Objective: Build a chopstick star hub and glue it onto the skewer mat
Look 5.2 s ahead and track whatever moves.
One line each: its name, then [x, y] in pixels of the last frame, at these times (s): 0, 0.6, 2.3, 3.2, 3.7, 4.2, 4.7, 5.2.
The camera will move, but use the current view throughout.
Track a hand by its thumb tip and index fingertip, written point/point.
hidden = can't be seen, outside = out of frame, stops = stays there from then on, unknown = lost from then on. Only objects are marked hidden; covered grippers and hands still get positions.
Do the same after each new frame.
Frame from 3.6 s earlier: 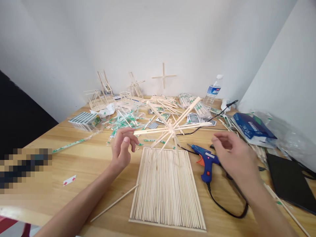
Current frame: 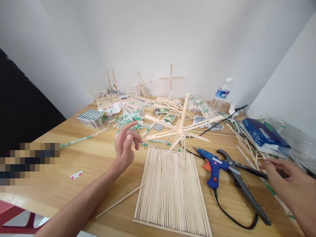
left hand: [131, 134]/[137, 125] [126, 131]/[138, 144] [161, 111]/[173, 130] [164, 109]/[176, 128] [165, 110]/[174, 126] [170, 122]/[176, 124] [172, 122]/[175, 126] [170, 124]/[173, 126]
right hand: [267, 163]/[264, 163] [267, 164]/[263, 163] [192, 154]/[180, 158] unknown

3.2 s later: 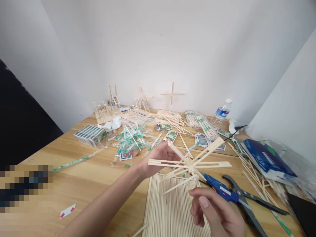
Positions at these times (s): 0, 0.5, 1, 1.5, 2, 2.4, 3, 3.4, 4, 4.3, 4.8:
chopstick star wheel: [190, 167] [191, 165] [191, 165] [190, 162] [190, 159] [192, 160] [193, 160] [191, 164] [192, 162] [192, 164] [191, 165]
left hand: [172, 137]/[186, 159] [173, 138]/[183, 157] [180, 155]/[186, 155] [182, 155]/[185, 157] [180, 156]/[182, 156] [179, 155]/[184, 152] [179, 159]/[183, 153] [179, 157]/[184, 154] stops

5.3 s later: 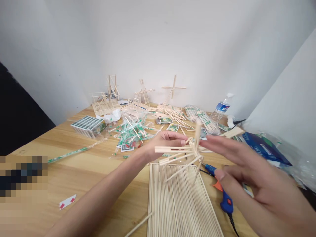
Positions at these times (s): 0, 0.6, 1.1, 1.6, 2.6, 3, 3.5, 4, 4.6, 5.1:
right hand: [213, 175]/[201, 138] [219, 157]/[199, 145] [220, 160]/[197, 147] [221, 160]/[197, 147] [217, 155]/[197, 145] [210, 157]/[195, 143] [228, 162]/[209, 141] [235, 172]/[213, 144] [199, 162]/[193, 139] [197, 159]/[190, 138]

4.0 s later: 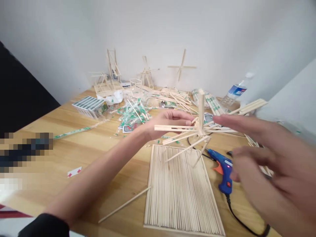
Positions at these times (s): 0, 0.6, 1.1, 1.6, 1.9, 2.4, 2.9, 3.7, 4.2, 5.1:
chopstick star wheel: [201, 130] [199, 131] [199, 131] [199, 131] [191, 128] [189, 129] [190, 129] [190, 131] [188, 130] [196, 130]
left hand: [194, 124]/[195, 123] [193, 123]/[195, 122] [194, 125]/[195, 125] [193, 123]/[192, 123] [194, 123]/[192, 122] [193, 124]/[191, 121] [195, 123]/[191, 122] [193, 124]/[189, 123] [190, 126]/[188, 121] [193, 124]/[190, 123]
right hand: [245, 154]/[224, 121] [202, 142]/[199, 116] [200, 139]/[194, 116] [242, 159]/[235, 152] [197, 145]/[199, 141] [194, 144]/[194, 142] [195, 144]/[194, 143] [196, 146]/[194, 141] [200, 145]/[199, 138] [242, 136]/[232, 127]

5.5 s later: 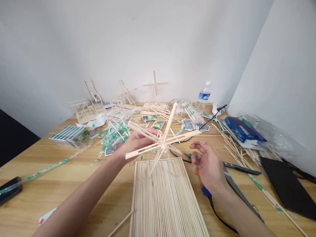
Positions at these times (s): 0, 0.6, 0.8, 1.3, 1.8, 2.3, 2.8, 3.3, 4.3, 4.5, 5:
left hand: [159, 141]/[158, 137] [158, 140]/[157, 137] [159, 139]/[159, 138] [156, 139]/[159, 138] [157, 142]/[160, 139] [157, 142]/[160, 139] [156, 139]/[160, 139] [155, 137]/[158, 137] [99, 106]/[112, 108] [119, 149]/[126, 138] [108, 169]/[112, 153]
right hand: [197, 141]/[192, 143] [215, 132]/[208, 134] [201, 136]/[195, 140] [221, 135]/[208, 133] [220, 139]/[205, 135] [210, 136]/[199, 138] [204, 142]/[198, 142] [198, 146]/[192, 145] [195, 144]/[192, 149] [196, 143]/[193, 149] [188, 146]/[186, 150]

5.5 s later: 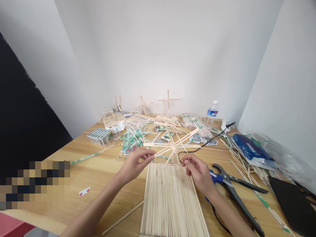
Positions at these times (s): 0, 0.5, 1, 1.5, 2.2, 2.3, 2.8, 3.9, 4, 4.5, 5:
chopstick star wheel: [174, 146] [174, 146] [174, 147] [170, 150] [178, 169] [179, 169] [189, 183] [185, 177] [185, 177] stops
skewer mat with upright supports: [171, 198] [171, 199] [171, 203] [160, 210] [154, 209] [154, 208] [166, 225] stops
single loose chopstick: [123, 217] [122, 219] [120, 222] [118, 226] [132, 201] [139, 206] stops
left hand: [154, 156]/[156, 156] [153, 197]/[151, 178] [145, 213]/[149, 188] [135, 195]/[142, 178] [143, 172]/[150, 167] [145, 171]/[150, 165] [163, 180]/[160, 164] [177, 176]/[175, 172] [177, 175]/[175, 171] [179, 175]/[175, 171] [180, 176]/[174, 171]
right hand: [185, 160]/[182, 161] [179, 170]/[182, 179] [179, 172]/[186, 184] [175, 183]/[184, 196] [177, 225]/[170, 216] [180, 230]/[172, 226] [201, 227]/[194, 230] [190, 180]/[189, 167] [194, 183]/[194, 174] [188, 200]/[183, 185] [188, 200]/[183, 185]

